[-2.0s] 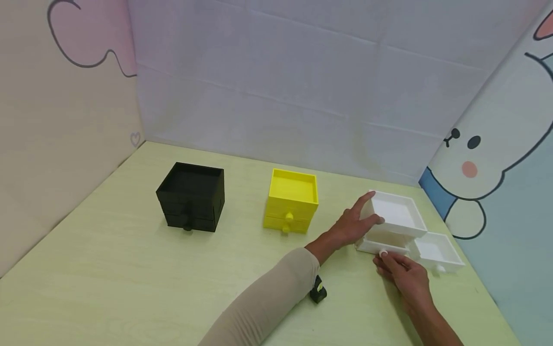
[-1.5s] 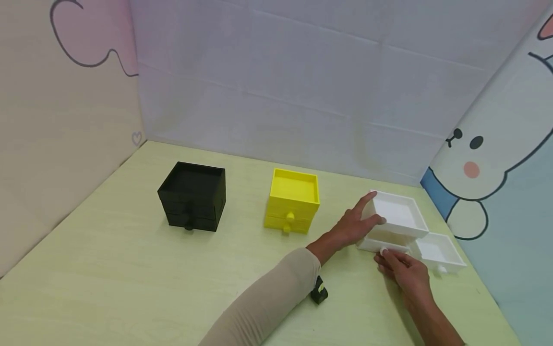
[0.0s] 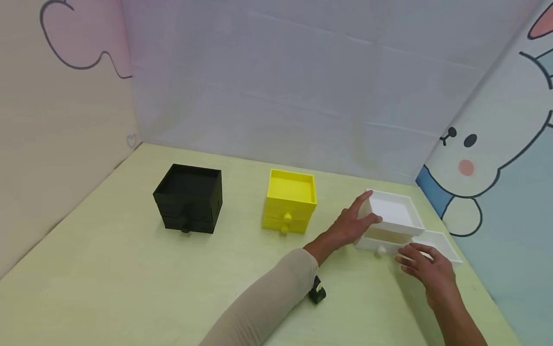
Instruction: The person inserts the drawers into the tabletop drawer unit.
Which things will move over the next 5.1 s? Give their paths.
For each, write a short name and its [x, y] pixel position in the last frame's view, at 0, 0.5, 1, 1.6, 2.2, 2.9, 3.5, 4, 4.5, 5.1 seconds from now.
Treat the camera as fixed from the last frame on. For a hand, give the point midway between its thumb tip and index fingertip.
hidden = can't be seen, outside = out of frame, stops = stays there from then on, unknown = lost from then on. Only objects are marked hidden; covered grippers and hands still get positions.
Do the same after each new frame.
white plastic drawer with knob: [435, 247] [435, 247] [431, 249] [432, 249] [432, 251] [431, 249] [435, 248] [439, 252] [441, 259] [442, 266]
right hand: [406, 245] [436, 248] [441, 261] [435, 266] [431, 265] [429, 263] [432, 263] [438, 268] [441, 275] [441, 285]

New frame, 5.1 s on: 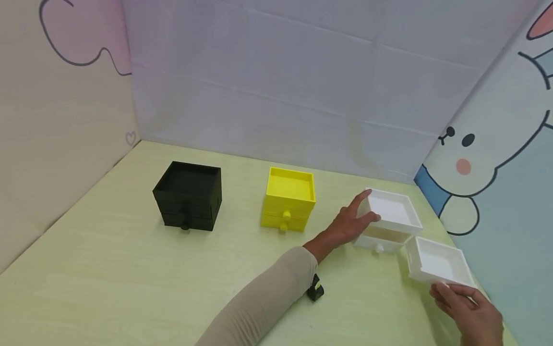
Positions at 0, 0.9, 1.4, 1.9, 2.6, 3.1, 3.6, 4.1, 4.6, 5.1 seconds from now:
white plastic drawer with knob: [439, 263] [424, 259] [405, 254] [398, 252] [392, 249] [393, 248] stops
right hand: [438, 283] [423, 281] [404, 276] [397, 275] [392, 271] [392, 270] [392, 268] [391, 266] stops

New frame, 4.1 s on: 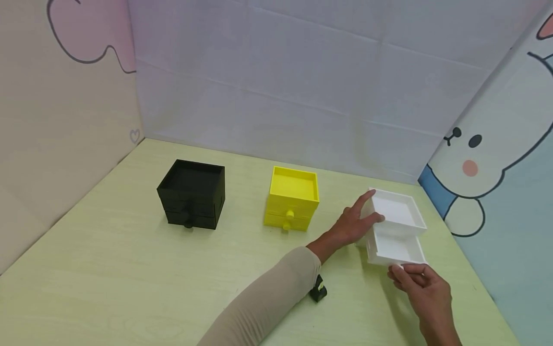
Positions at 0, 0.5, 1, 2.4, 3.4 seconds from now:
white plastic drawer with knob: [396, 247] [395, 246] [395, 245] [393, 241] [392, 236]
right hand: [395, 267] [394, 265] [394, 264] [391, 251] [390, 242]

